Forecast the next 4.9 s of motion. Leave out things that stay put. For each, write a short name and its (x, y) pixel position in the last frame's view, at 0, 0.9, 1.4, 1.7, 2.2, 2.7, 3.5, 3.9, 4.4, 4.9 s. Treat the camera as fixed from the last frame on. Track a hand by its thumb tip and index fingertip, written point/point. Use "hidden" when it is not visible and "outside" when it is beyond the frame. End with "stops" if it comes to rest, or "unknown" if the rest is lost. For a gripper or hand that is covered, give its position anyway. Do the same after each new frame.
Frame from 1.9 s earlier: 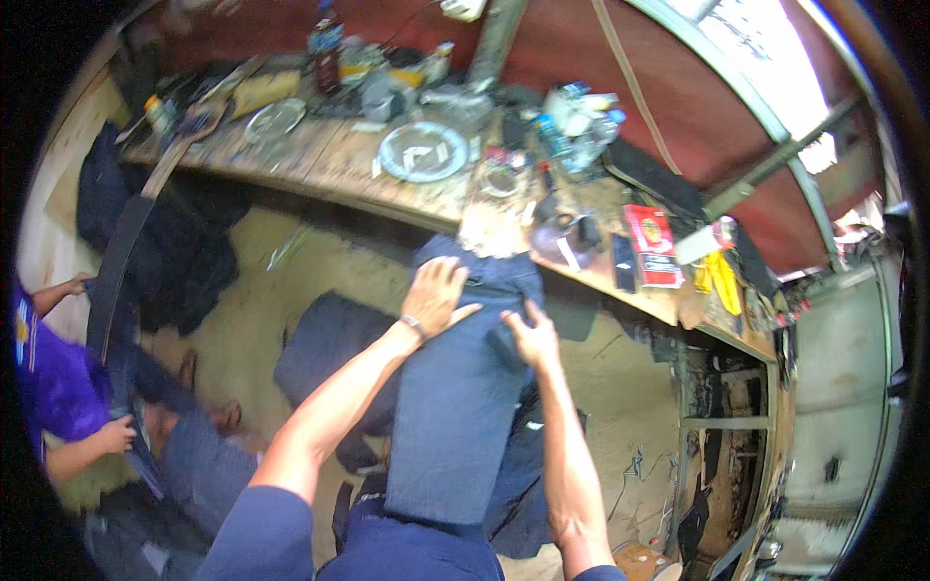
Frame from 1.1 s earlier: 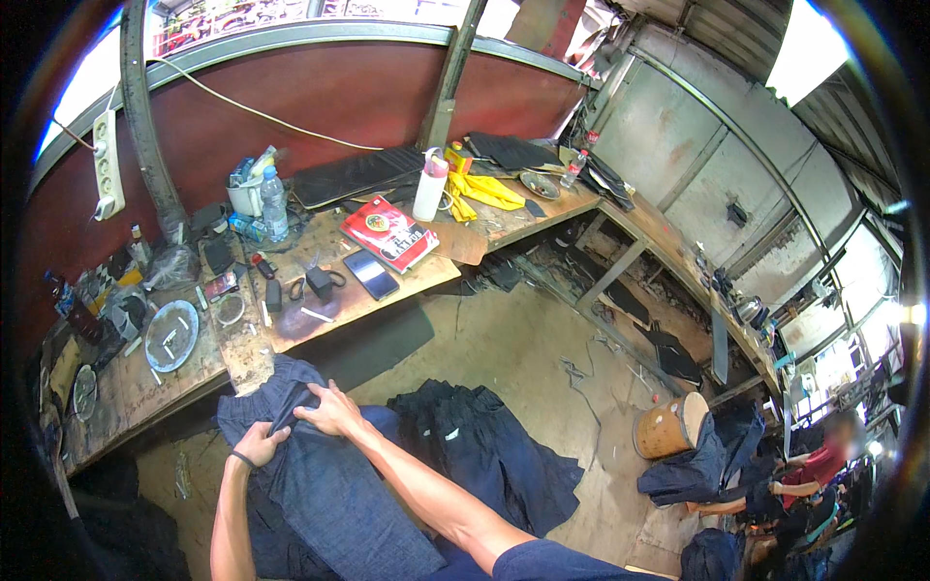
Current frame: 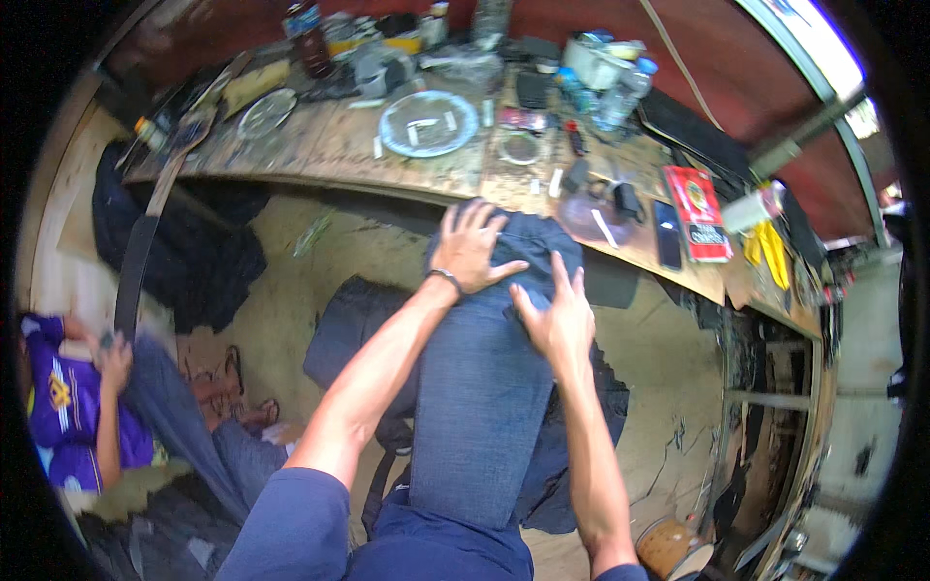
dark blue denim pants: (484, 363) (483, 385) (488, 386) (503, 369) (494, 377) (501, 368) (469, 405) (463, 452) (537, 562) (576, 504)
small blue sanding block: (523, 322) (485, 313) (503, 301) (480, 454) (465, 314) (453, 459) (517, 548) hidden hidden hidden
left hand: (523, 266)/(500, 218) (536, 242)/(496, 226) (535, 238)/(492, 226) (533, 239)/(493, 228) (538, 235)/(499, 220) (531, 223)/(508, 190) (407, 401)/(422, 394) (417, 470)/(421, 442) outside (600, 504)/(617, 471)
right hand: (508, 297)/(550, 277) (462, 375)/(480, 357) (487, 348)/(508, 333) (465, 439)/(489, 426) (452, 344)/(474, 327) (444, 455)/(467, 445) (503, 534)/(524, 514) (519, 516)/(524, 498) outside (635, 495)/(649, 489)

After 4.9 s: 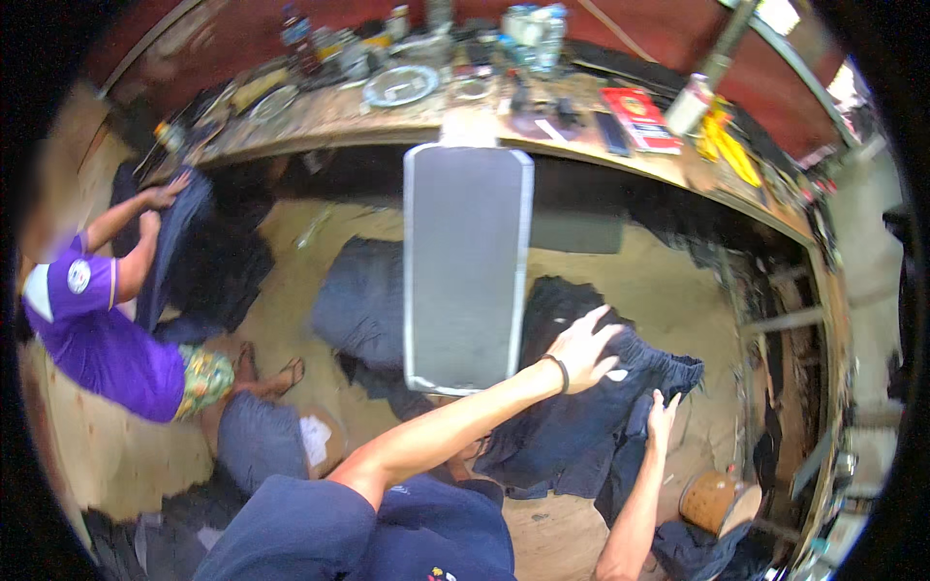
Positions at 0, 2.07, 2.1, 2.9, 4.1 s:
dark blue denim pants: (596, 421) (586, 359) stops
dark blue denim pants: (262, 440) (470, 340) (469, 340) (466, 288) (491, 284)
small blue sanding block: hidden (505, 398) (501, 405) (508, 296) (439, 226)
left hand: (607, 366)/(614, 326) (497, 349)/(494, 295) (503, 344)/(497, 288) (474, 192)/(465, 165) (514, 148)/(490, 140)
right hand: (655, 393)/(670, 393) (483, 373)/(526, 329) (477, 388)/(523, 344) (494, 274)/(531, 266) (434, 236)/(446, 222)

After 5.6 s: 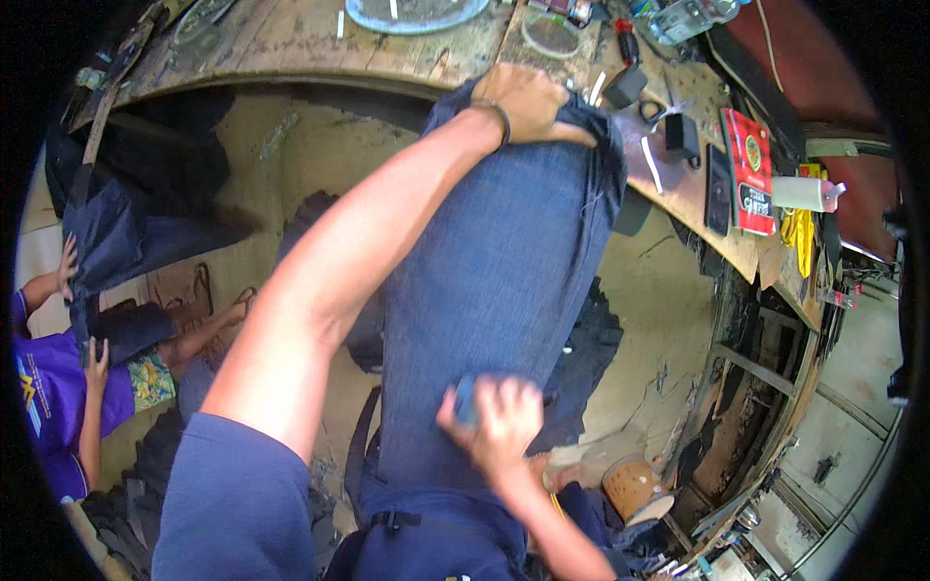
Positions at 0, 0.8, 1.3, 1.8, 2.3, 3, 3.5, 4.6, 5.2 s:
dark blue denim pants: (487, 290) (459, 300) (444, 384) (446, 413) (457, 341) (457, 346) (458, 325) (470, 310) (471, 327)
small blue sanding block: (468, 399) (446, 480) (439, 505) (480, 503) (511, 299) (558, 340) (483, 363) (455, 345) (453, 294)
left hand: (591, 150)/(543, 106) (549, 122)/(534, 77) (523, 170)/(491, 136) (304, 331)/(292, 307) (413, 169)/(392, 164) (376, 350)/(366, 319) (524, 248)/(474, 206) (533, 226)/(470, 194) (529, 191)/(470, 174)
right hand: (454, 387)/(481, 383) (387, 446)/(411, 431) (434, 510)/(449, 490) (468, 510)/(507, 473) (481, 309)/(541, 253) (571, 304)/(588, 272) (443, 365)/(494, 338) (430, 370)/(455, 364) (439, 333)/(464, 319)

